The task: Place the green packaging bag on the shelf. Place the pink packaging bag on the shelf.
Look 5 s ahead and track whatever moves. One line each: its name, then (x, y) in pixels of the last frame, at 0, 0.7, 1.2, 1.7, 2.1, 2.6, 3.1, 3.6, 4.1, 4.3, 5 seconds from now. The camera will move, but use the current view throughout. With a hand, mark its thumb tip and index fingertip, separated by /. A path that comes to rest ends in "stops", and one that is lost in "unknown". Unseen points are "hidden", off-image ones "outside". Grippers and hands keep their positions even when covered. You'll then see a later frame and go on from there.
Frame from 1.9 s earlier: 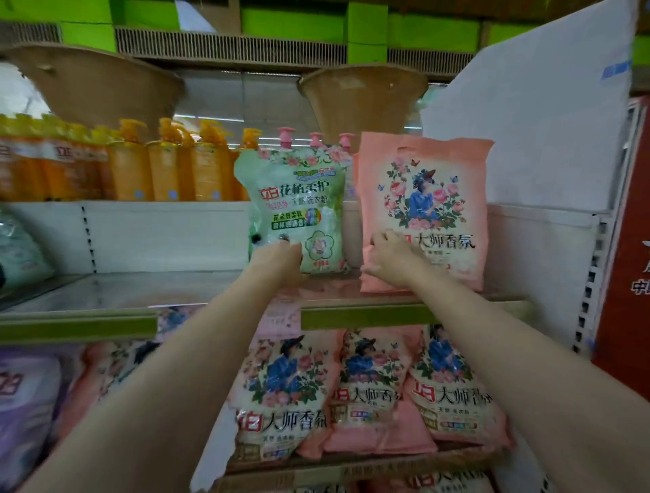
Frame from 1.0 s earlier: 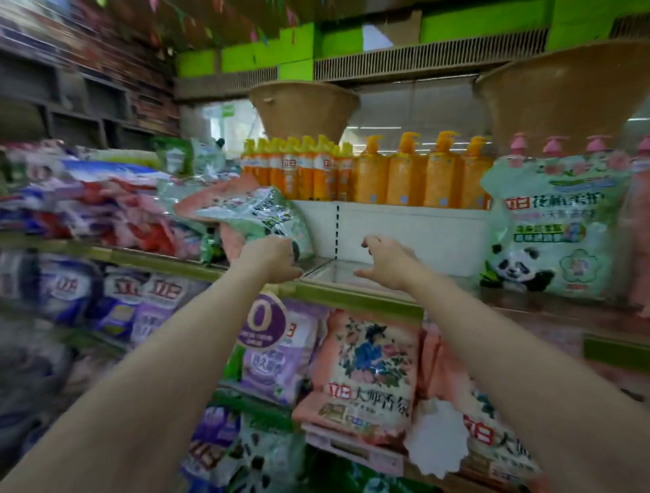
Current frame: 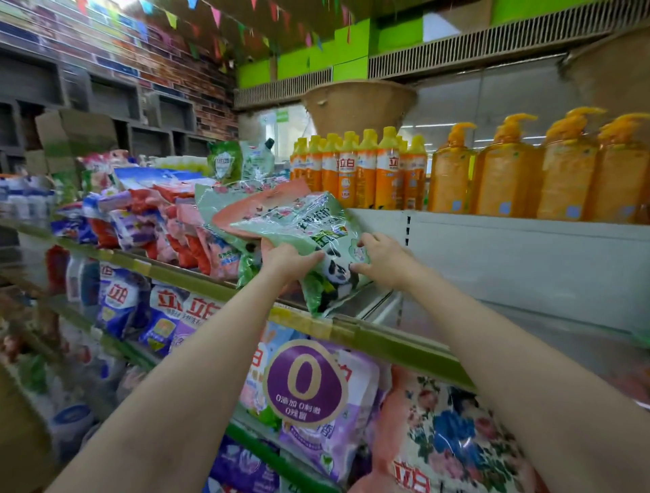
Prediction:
green panda detergent bag: (317, 239) (320, 236) (353, 212) (464, 219) outside outside outside outside outside stops
left hand: (324, 249)/(298, 272) (316, 243)/(306, 253) (305, 216)/(296, 199) (412, 219)/(401, 223) (603, 236)/(579, 232) outside outside outside/(633, 297) (483, 326)/(464, 289) (392, 324)/(378, 289) (184, 307)/(173, 276)
right hand: (347, 263)/(357, 244) (356, 253)/(375, 253) (366, 227)/(377, 231) (511, 235)/(548, 220) outside outside outside outside (580, 356)/(591, 312) (487, 343)/(503, 303) (256, 306)/(275, 270)

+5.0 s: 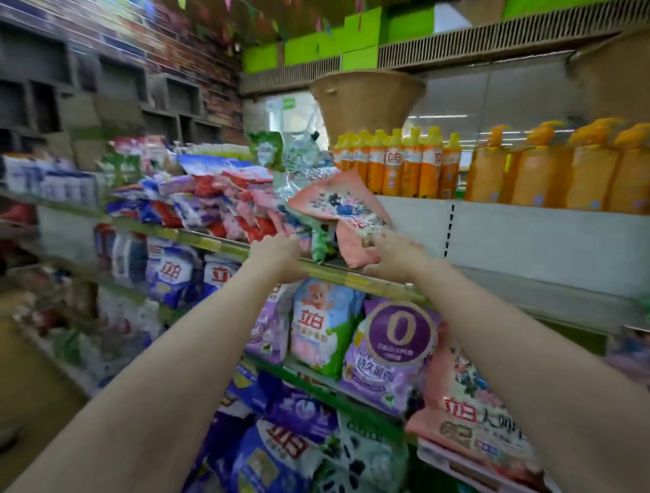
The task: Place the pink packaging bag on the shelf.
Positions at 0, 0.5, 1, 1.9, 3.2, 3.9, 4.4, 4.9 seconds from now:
salmon-pink floral detergent bag: (346, 212) (346, 212) (338, 221) (366, 205) outside outside outside outside
left hand: (306, 268)/(291, 246) (321, 257)/(308, 240) (357, 217)/(334, 233) (336, 184)/(346, 196) outside outside outside outside
right hand: (362, 268)/(368, 243) (358, 254)/(367, 237) (395, 237)/(400, 222) (402, 213)/(412, 225) outside outside outside outside

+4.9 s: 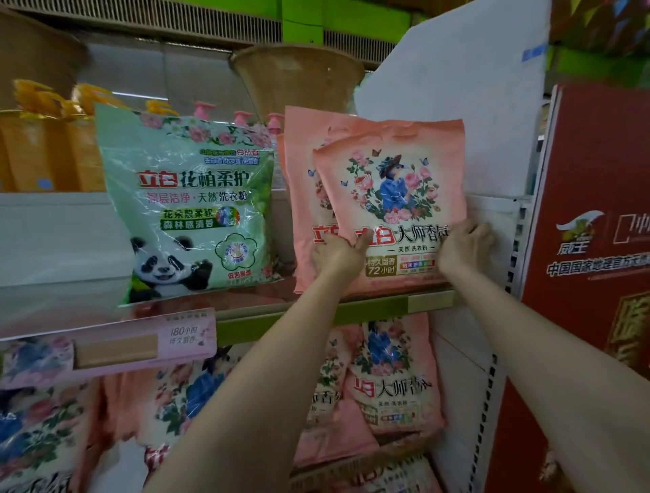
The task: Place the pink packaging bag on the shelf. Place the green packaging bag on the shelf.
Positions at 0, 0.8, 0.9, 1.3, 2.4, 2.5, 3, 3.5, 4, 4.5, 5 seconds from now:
left hand: (372, 228)/(322, 235) (242, 260)/(229, 231) (201, 263)/(184, 236) outside outside outside outside outside outside outside outside
right hand: (453, 242)/(469, 227) (292, 235)/(311, 199) (246, 243)/(269, 206) (75, 292)/(106, 248) outside outside outside outside outside outside (45, 186)/(132, 222)

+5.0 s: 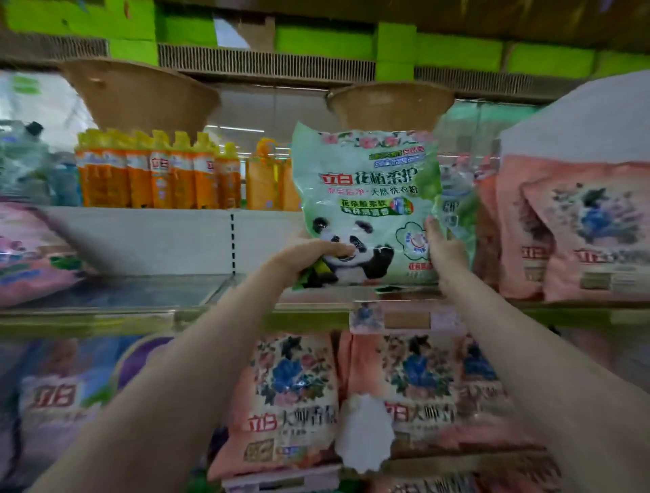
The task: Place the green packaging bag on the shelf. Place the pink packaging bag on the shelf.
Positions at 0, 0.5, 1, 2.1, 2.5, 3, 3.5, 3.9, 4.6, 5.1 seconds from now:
green panda detergent bag: (368, 205) (413, 219) (456, 232) (470, 235) stops
pink spouted detergent pouch: (30, 254) (30, 254) (30, 254) (30, 254) (30, 254) (30, 254) (30, 254) (11, 257) (18, 261) (49, 248)
left hand: (354, 250)/(345, 255) (410, 265)/(402, 249) (455, 275)/(435, 262) (358, 276)/(339, 255) (228, 283)/(208, 258) outside outside (9, 273)/outside (14, 252)/outside (13, 242)/outside
right hand: (426, 212)/(434, 235) (467, 232)/(466, 242) (515, 247)/(510, 253) (401, 273)/(410, 250) (285, 285)/(295, 256) (95, 322)/(114, 278) (29, 299)/(48, 261) (65, 264)/(76, 236) (96, 251)/(116, 241) (100, 231)/(116, 254)

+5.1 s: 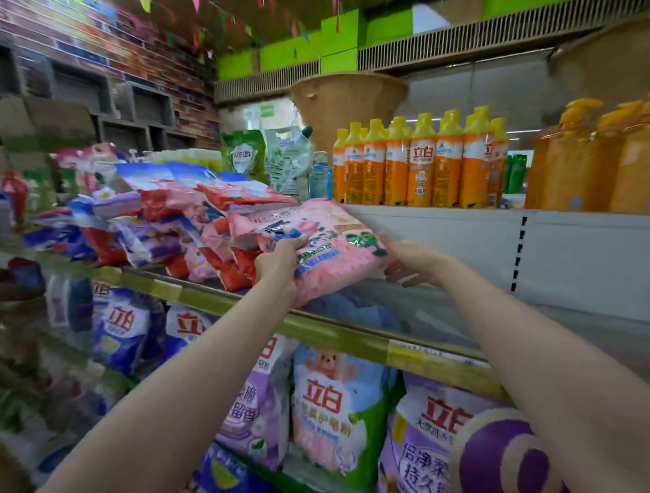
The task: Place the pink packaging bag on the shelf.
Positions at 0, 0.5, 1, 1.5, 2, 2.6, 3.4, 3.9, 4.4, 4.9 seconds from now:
pink spouted detergent pouch: (317, 244) (380, 266) (515, 230) (632, 225) outside outside outside stops
left hand: (315, 242)/(303, 249) (355, 257)/(340, 260) (518, 258)/(492, 255) (630, 269)/(601, 260) outside/(631, 269) outside/(603, 280) (359, 289)/(335, 269) (226, 303)/(210, 277) (232, 245)/(216, 236) (210, 225)/(189, 233)
right hand: (378, 233)/(382, 259) (412, 252)/(418, 279) (590, 271)/(603, 264) outside outside outside (451, 315)/(459, 266) (317, 312)/(330, 272) (296, 256)/(303, 224) (252, 210)/(263, 209)

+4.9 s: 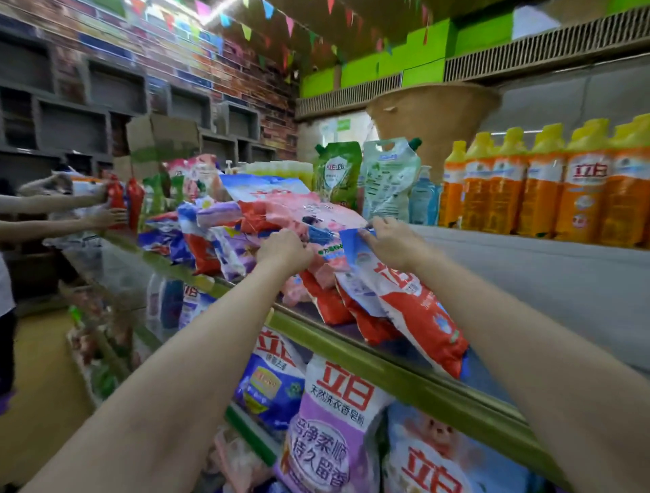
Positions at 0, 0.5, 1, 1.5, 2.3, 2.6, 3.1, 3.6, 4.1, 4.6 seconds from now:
pink spouted detergent pouch: (320, 226) (323, 232) (325, 227) (359, 162) (498, 167) (603, 164) outside hidden hidden hidden
left hand: (314, 246)/(289, 252) (330, 220)/(295, 232) (321, 213)/(312, 220) (348, 152)/(346, 158) (437, 123)/(438, 145) (527, 181)/(528, 201) outside outside outside outside
right hand: (361, 233)/(370, 230) (351, 233)/(363, 237) (355, 213)/(365, 237) (392, 193)/(396, 226) (528, 184)/(530, 184) (647, 196)/(644, 181) outside unknown

